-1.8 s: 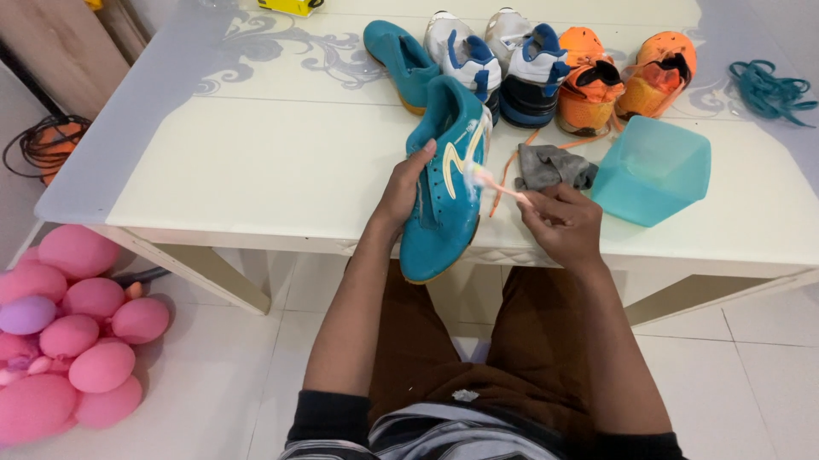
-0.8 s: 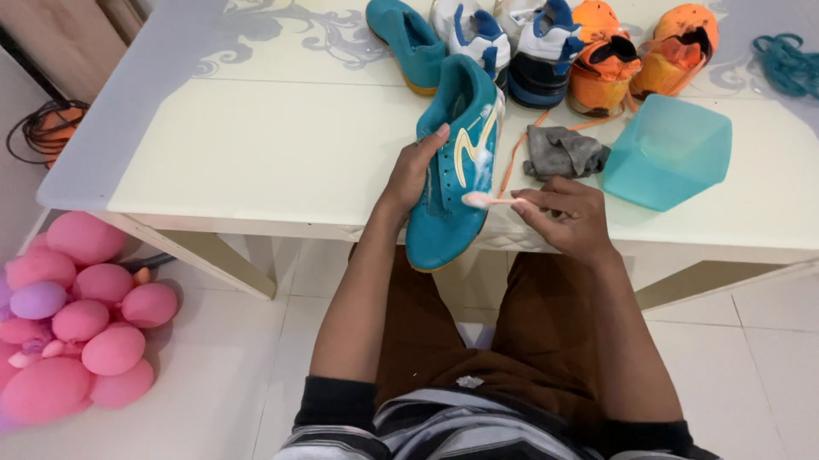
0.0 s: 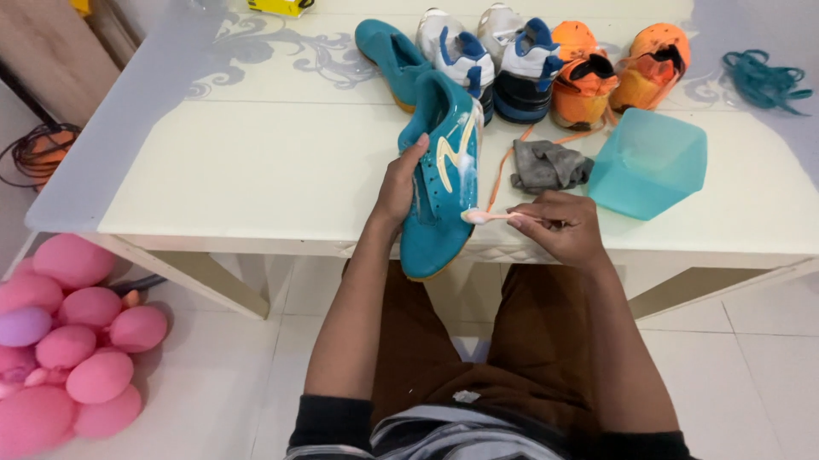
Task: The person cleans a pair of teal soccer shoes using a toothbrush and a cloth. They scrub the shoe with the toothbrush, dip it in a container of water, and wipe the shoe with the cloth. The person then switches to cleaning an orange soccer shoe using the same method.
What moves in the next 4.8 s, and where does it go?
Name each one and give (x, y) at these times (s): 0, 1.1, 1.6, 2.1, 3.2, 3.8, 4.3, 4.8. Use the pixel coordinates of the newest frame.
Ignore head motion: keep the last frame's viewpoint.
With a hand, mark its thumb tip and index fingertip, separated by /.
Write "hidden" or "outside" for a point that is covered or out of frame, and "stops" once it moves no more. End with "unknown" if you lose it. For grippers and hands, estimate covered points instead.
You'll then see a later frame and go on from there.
pink toothbrush: (507, 217) (508, 185) (506, 194) (503, 207) (505, 193) (510, 188) (493, 204) (495, 203)
left hand: (438, 134)/(450, 134) (434, 134)/(449, 135) (441, 139)/(456, 139) (437, 139)/(454, 139) (450, 129)/(456, 161) (458, 129)/(458, 161) (453, 122)/(453, 158) (448, 122)/(448, 157)
right hand: (509, 218)/(511, 211) (518, 195)/(518, 191) (515, 201)/(516, 195) (507, 211)/(509, 203) (516, 196)/(515, 208) (512, 196)/(523, 203) (505, 205)/(517, 217) (509, 208)/(514, 209)

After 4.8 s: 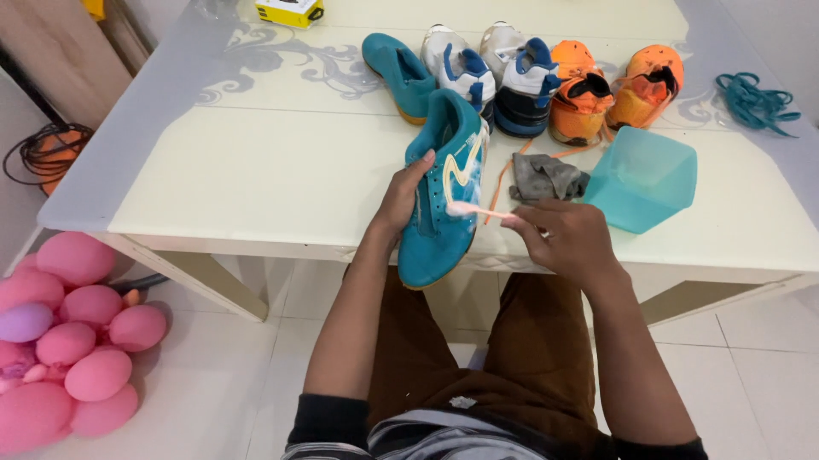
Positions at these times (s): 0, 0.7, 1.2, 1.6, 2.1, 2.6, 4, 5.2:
pink toothbrush: (494, 213) (504, 188) (497, 207) (494, 230) (501, 211) (499, 221) (503, 209) (505, 205)
left hand: (451, 136)/(450, 168) (431, 146)/(451, 146) (429, 146)/(447, 142) (430, 148)/(446, 144) (439, 149)/(452, 143) (440, 142)/(458, 149) (452, 152)/(467, 163) (453, 152)/(471, 166)
right hand: (506, 218)/(512, 220) (510, 197)/(511, 199) (502, 212)/(501, 209) (506, 231)/(502, 241) (518, 214)/(524, 209) (510, 229)/(515, 232) (513, 218)/(517, 220) (523, 214)/(521, 214)

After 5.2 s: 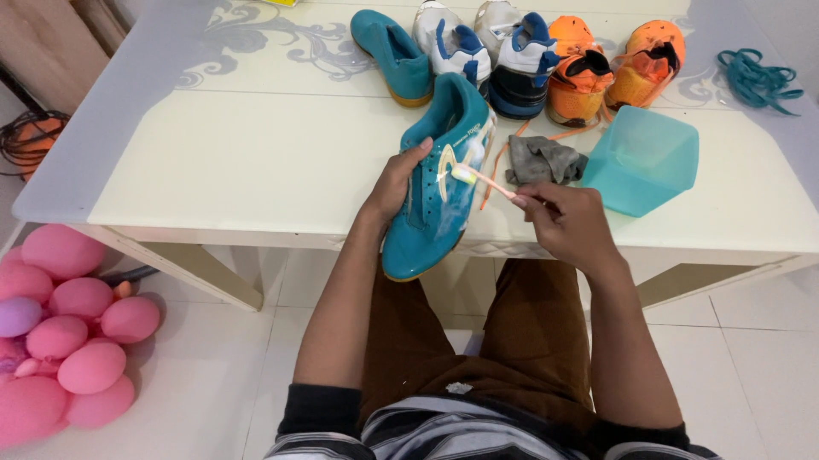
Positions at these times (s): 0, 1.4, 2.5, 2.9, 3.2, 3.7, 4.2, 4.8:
pink toothbrush: (500, 189) (507, 187) (513, 168) (514, 169) (555, 147) (525, 158) (523, 159) (516, 169)
right hand: (519, 198)/(517, 198) (509, 198)/(512, 183) (521, 178)/(515, 176) (519, 180)/(518, 181) (558, 164)/(554, 152) (533, 173)/(529, 163) (530, 176)/(529, 166) (528, 180)/(516, 182)

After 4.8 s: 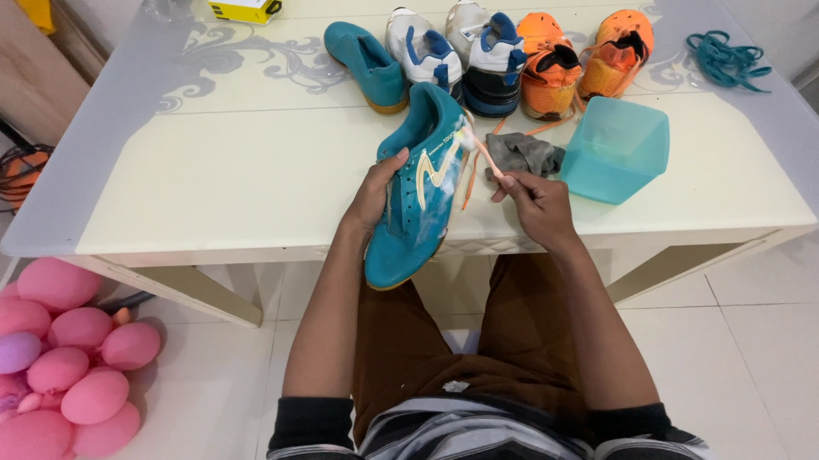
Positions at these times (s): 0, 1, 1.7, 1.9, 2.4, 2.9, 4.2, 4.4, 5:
pink toothbrush: (493, 166) (501, 153) (499, 156) (505, 151) (491, 163) (495, 163) (496, 161) (494, 164) (492, 168)
left hand: (415, 143)/(434, 159) (415, 145)/(436, 159) (409, 143)/(432, 153) (409, 144)/(432, 151) (408, 142)/(432, 149) (410, 140)/(431, 151) (394, 133)/(426, 129) stops
right hand: (505, 176)/(494, 179) (509, 170)/(513, 156) (509, 171)/(503, 173) (511, 166)/(512, 161) (496, 180)/(502, 164) (503, 175)/(500, 177) (503, 174)/(502, 169) (501, 174)/(501, 169) (498, 178)/(495, 174)

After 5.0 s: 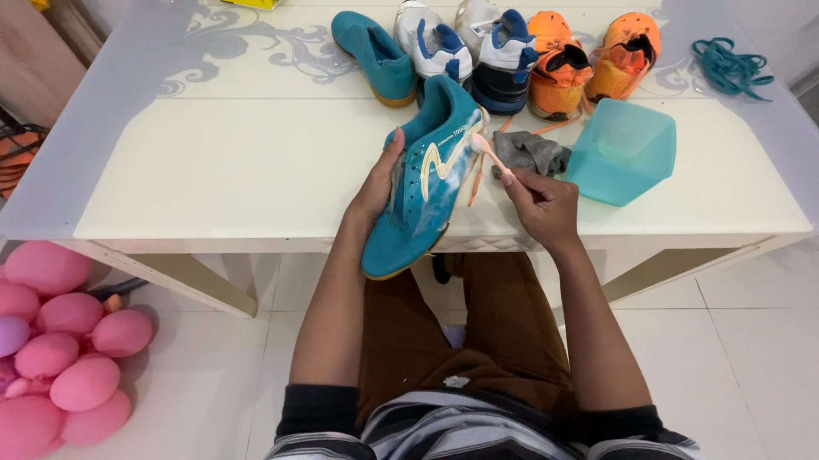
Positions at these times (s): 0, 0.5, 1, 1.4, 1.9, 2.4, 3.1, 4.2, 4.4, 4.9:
pink toothbrush: (500, 165) (499, 165) (492, 178) (492, 179) (498, 161) (499, 161) (498, 162) (491, 176) (500, 160) (490, 180)
right hand: (506, 175)/(503, 172) (507, 177)/(504, 173) (497, 187)/(498, 180) (497, 186)/(498, 187) (505, 171)/(503, 169) (506, 171)/(502, 170) (508, 170)/(502, 180) (495, 184)/(494, 186) (506, 167)/(500, 177) (493, 185)/(494, 186)

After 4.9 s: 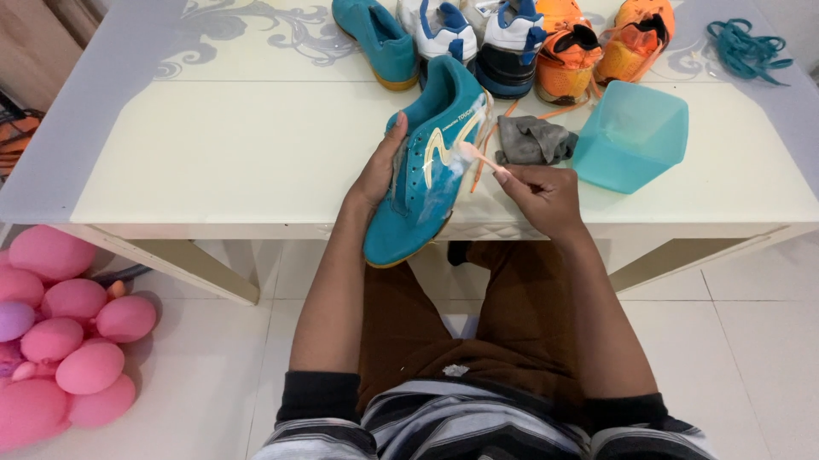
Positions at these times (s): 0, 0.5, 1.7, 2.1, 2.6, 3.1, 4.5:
pink toothbrush: (494, 166) (506, 143) (507, 143) (506, 142) (496, 165) (504, 142) (495, 162)
left hand: (407, 109)/(445, 110) (407, 111)/(447, 110) (409, 114)/(443, 111) (409, 115)/(443, 109) (406, 114)/(443, 108) (409, 113)/(442, 106) (401, 110)/(431, 98)
right hand: (497, 171)/(498, 172) (511, 155)/(507, 164) (515, 155)/(511, 169) (512, 150)/(507, 166) (500, 174)/(499, 173) (512, 153)/(505, 156) (502, 170)/(500, 169)

